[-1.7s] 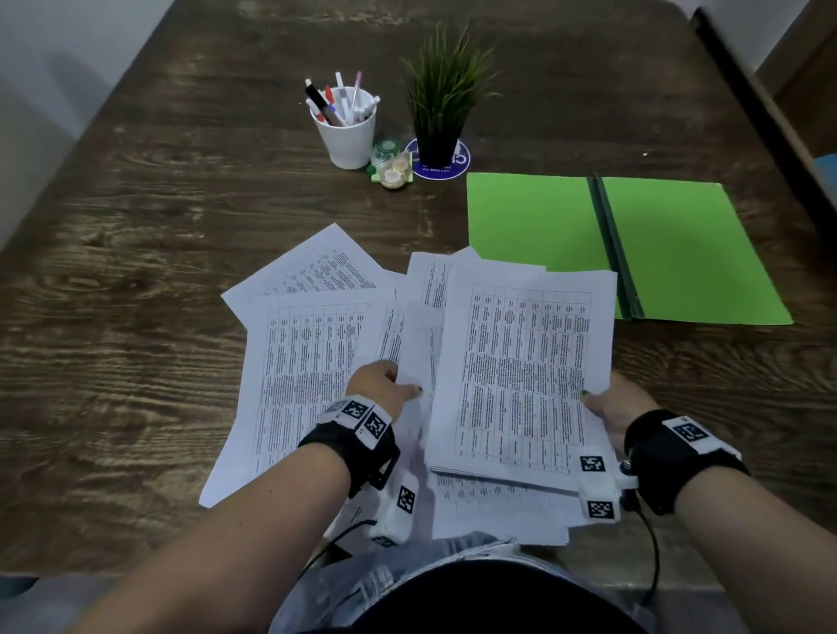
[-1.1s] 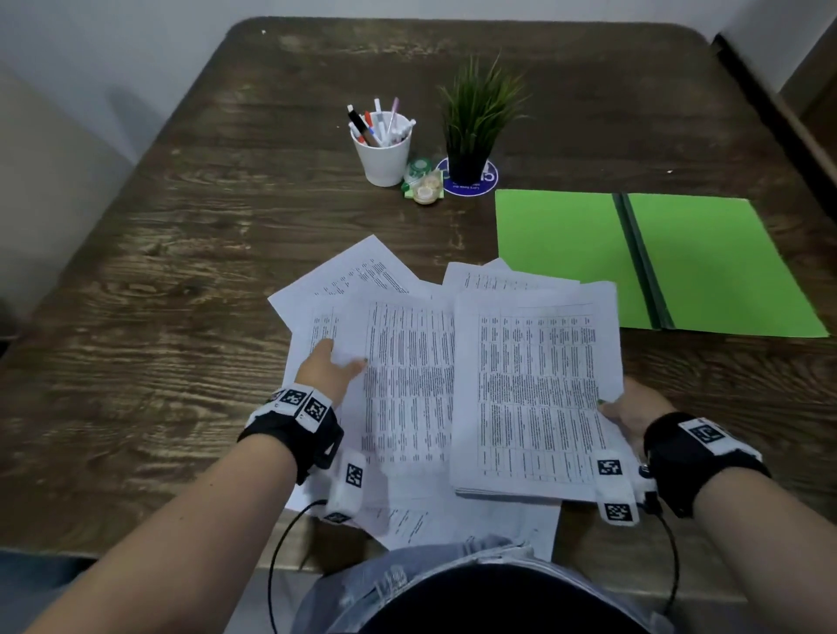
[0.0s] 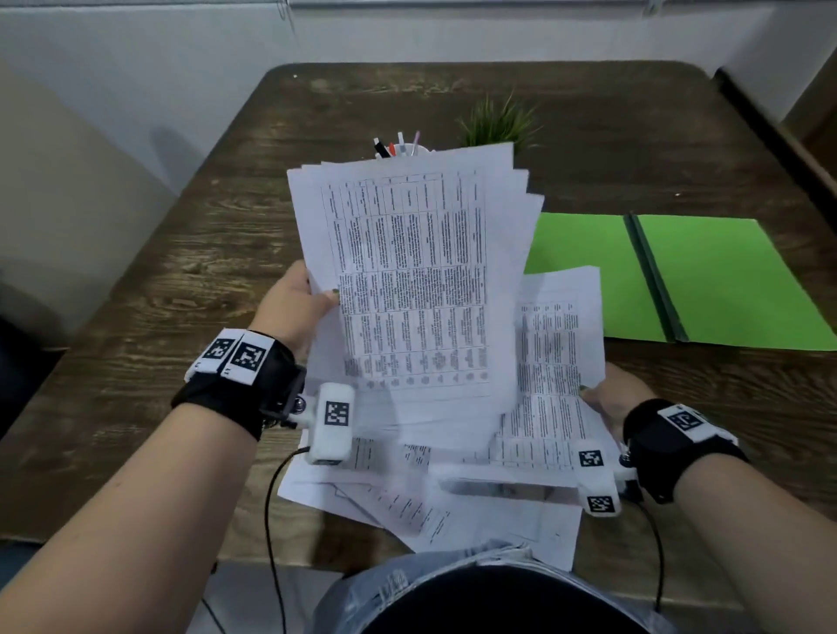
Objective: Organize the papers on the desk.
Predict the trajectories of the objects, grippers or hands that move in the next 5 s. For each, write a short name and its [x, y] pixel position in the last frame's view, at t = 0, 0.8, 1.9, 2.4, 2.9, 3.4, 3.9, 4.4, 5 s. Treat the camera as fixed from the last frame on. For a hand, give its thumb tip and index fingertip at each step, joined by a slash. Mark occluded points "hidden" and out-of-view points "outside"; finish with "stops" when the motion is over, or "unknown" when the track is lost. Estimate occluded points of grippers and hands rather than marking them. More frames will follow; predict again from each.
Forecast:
stack of printed papers: [543, 376] [484, 396] [551, 401] [552, 397] [553, 401] [551, 401] [482, 372] [492, 377] [527, 395]
bunch of printed sheets: [369, 343] [369, 343] [369, 343] [402, 368] [392, 361] [378, 326] hidden hidden hidden
left hand: [333, 298]/[340, 270] [420, 382]/[403, 364] [440, 385]/[433, 390] [347, 376]/[327, 377] [326, 361]/[322, 366] [308, 324]/[310, 317] [399, 333]/[393, 338] [419, 352]/[405, 326] [434, 368]/[429, 358]
right hand: [579, 397]/[577, 376] [559, 394]/[548, 382] [603, 408]/[607, 394] [603, 400]/[605, 387] [602, 405]/[609, 393] [600, 405]/[605, 390] [552, 377]/[551, 358] [549, 339]/[543, 357] [582, 389]/[575, 373]

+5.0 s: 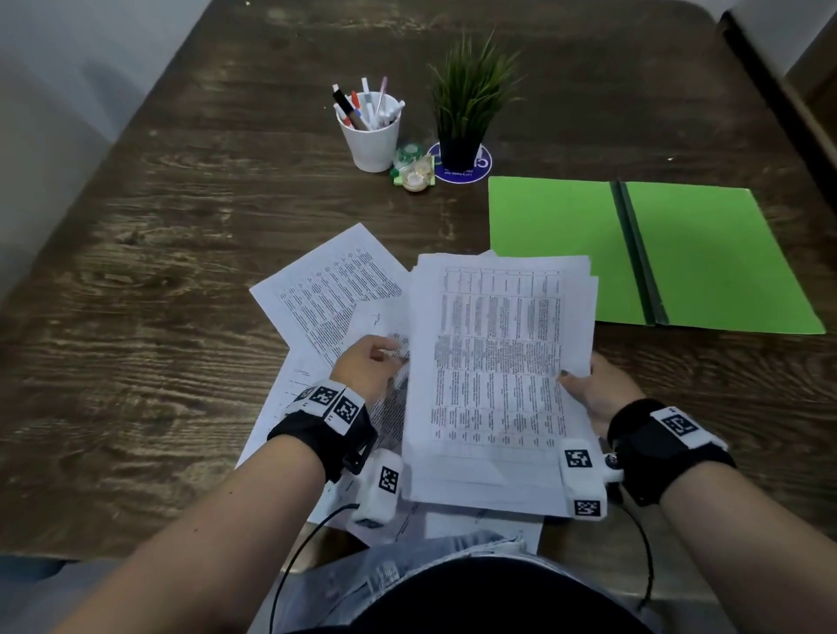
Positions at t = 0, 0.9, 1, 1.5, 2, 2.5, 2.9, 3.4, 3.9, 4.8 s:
stack of printed papers: [497, 382] [523, 382] [521, 384] [521, 384] [525, 378] [468, 354] [461, 372] [458, 384] [458, 388] [463, 388]
bunch of printed sheets: [379, 366] [384, 387] [380, 381] [331, 361] [356, 213] [431, 331] [441, 379] [441, 393] [447, 395] hidden
left hand: [396, 357]/[391, 345] [342, 346]/[327, 348] [339, 339]/[329, 343] [293, 282]/[290, 294] [260, 164]/[262, 182] [340, 259]/[338, 276] [363, 296]/[358, 322] [388, 315]/[358, 287] [382, 304]/[365, 329] [381, 305]/[361, 285]
right hand: [554, 377]/[548, 359] [577, 383]/[580, 369] [574, 383]/[580, 371] [580, 384]/[590, 374] [581, 374]/[588, 370] [545, 351]/[544, 332] [532, 365]/[532, 340] [528, 374]/[525, 353] [524, 377]/[519, 354] [531, 396]/[518, 365]

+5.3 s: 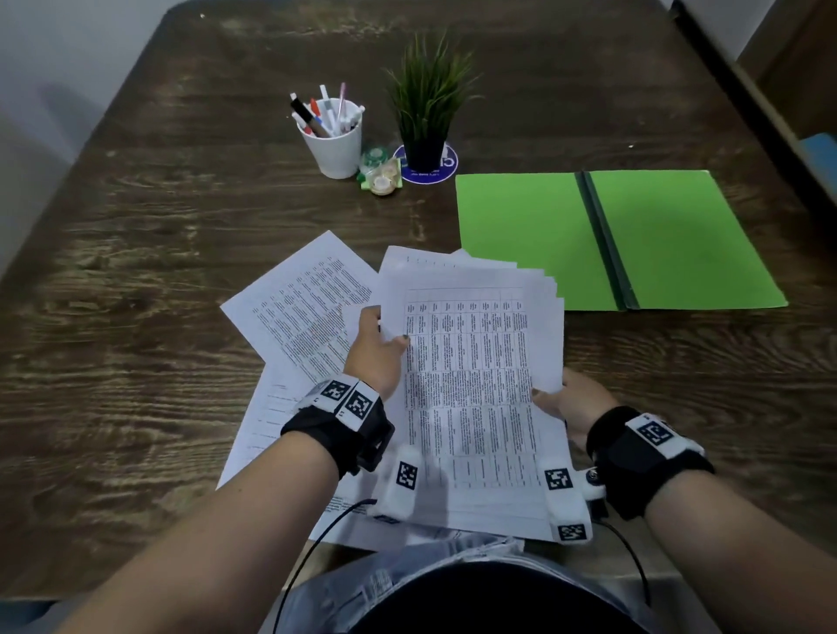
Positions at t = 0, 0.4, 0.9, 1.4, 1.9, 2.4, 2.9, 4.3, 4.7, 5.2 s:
stack of printed papers: [473, 396] [527, 376] [523, 376] [529, 370] [533, 374] [525, 385] [523, 384] [438, 386] [470, 378] [519, 377]
bunch of printed sheets: hidden [407, 332] [407, 338] [343, 350] [371, 376] [380, 376] [370, 372] hidden hidden hidden
printed sheets with table: [307, 311] [307, 311] [307, 311] [307, 311] [307, 311] [307, 311] [307, 311] [307, 311] [307, 311] [330, 325]
left hand: [399, 330]/[386, 309] [377, 345]/[353, 328] [374, 358]/[363, 345] [257, 371]/[263, 364] [300, 333]/[318, 321] [356, 347]/[339, 320] [308, 324]/[311, 325] [369, 375]/[351, 354] [334, 370]/[328, 354] [275, 325]/[273, 346]
right hand: [525, 389]/[525, 376] [578, 375]/[584, 361] [578, 374]/[582, 365] [579, 376]/[581, 363] [584, 381]/[577, 361] [580, 384]/[578, 365] [574, 382]/[576, 368] [522, 338]/[500, 353] [519, 376]/[521, 360] [545, 370]/[570, 366]

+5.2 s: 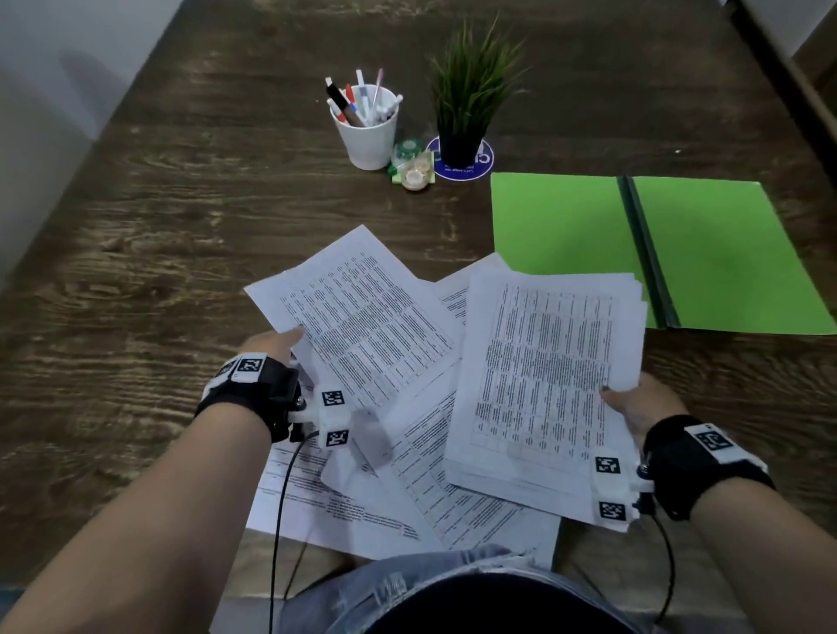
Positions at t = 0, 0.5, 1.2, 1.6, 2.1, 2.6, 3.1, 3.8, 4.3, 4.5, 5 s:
stack of printed papers: [547, 390] [548, 385] [618, 379] [593, 399] [597, 394] [586, 387] [573, 394] [577, 387] [543, 379] [539, 377] [476, 384]
printed sheets with table: [356, 324] [304, 310] [398, 364] [460, 388] [467, 390] [447, 372] [447, 366] [420, 360] [389, 235] [426, 315] hidden
left hand: [301, 323]/[297, 343] [243, 325]/[232, 320] [331, 343]/[341, 328] [454, 366]/[436, 340] [453, 374]/[449, 341] [434, 309]/[431, 283] [449, 318]/[440, 294] [363, 302]/[353, 305] [306, 222]/[315, 203] [350, 266]/[357, 267] [402, 329]/[368, 310]
right hand: [577, 386]/[601, 382] [598, 384]/[603, 371] [650, 392]/[653, 374] [646, 410]/[635, 381] [660, 406]/[639, 375] [648, 388]/[630, 374] [629, 398]/[626, 383] [632, 392]/[631, 378] [591, 381]/[591, 364] [566, 376]/[564, 356] [544, 391]/[533, 364]

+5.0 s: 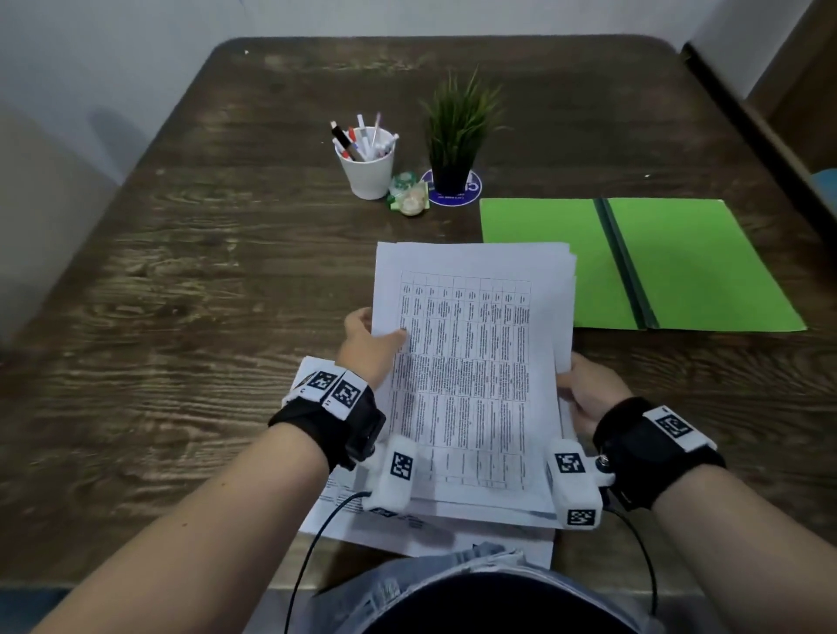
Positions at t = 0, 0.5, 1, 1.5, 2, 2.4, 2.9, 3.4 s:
stack of printed papers: [471, 379] [499, 395] [577, 386] [583, 379] [561, 396] [551, 406] [548, 414] [549, 413]
bunch of printed sheets: [379, 529] [379, 529] [432, 400] [417, 379] [413, 437] [401, 440] [374, 453] [380, 446]
left hand: [403, 329]/[372, 315] [426, 367]/[418, 345] [384, 370]/[369, 374] [333, 359]/[328, 351] [377, 428]/[354, 418] [366, 435]/[360, 435] [286, 461]/[260, 453] [305, 439]/[292, 438]
right hand: [534, 384]/[522, 360] [553, 389]/[550, 368] [629, 390]/[629, 370] [623, 377]/[622, 368] [597, 397]/[603, 377] [599, 410]/[594, 387] [586, 411]/[587, 385] [586, 411]/[595, 397]

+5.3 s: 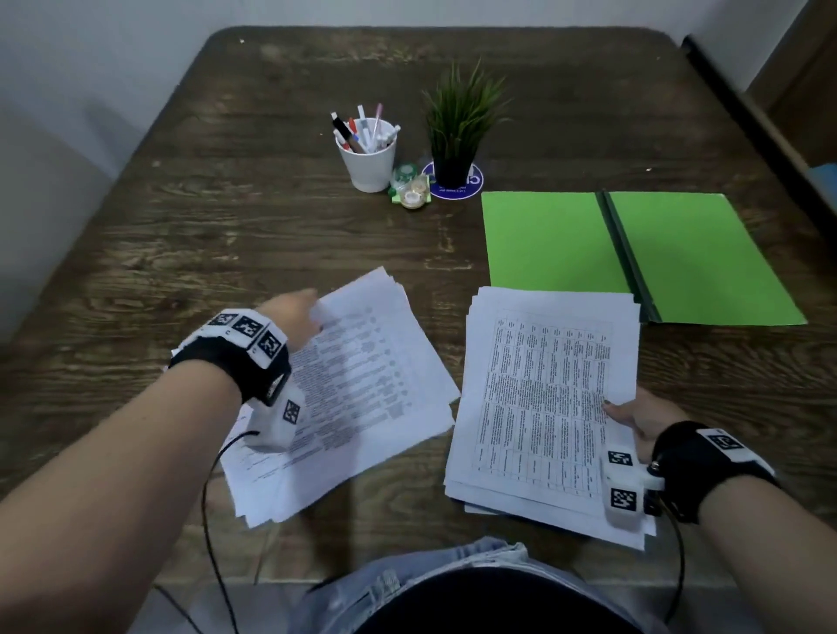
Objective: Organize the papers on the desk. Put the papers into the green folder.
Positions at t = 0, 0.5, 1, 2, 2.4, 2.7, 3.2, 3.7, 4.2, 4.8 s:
stack of printed papers: [549, 408] [559, 401] [472, 380] [481, 305] [470, 303] [474, 300] [456, 305] [444, 288] [445, 337] [469, 320]
bunch of printed sheets: [343, 392] [446, 333] hidden hidden hidden hidden hidden hidden hidden hidden
left hand: [321, 318]/[315, 298] [377, 306]/[368, 300] [402, 351]/[392, 347] [407, 278]/[400, 255] [405, 294]/[392, 266] [400, 296]/[389, 269] [376, 295]/[370, 263] [344, 285]/[320, 269] [372, 347]/[358, 337] [362, 333]/[356, 303]
right hand: [601, 408]/[602, 387] [547, 400]/[559, 371] [550, 354]/[538, 356] [588, 268]/[620, 170] [563, 276]/[556, 212] [580, 276]/[557, 217] [545, 317]/[563, 279] [558, 332]/[549, 303] [538, 322]/[535, 288] [561, 328]/[568, 303]

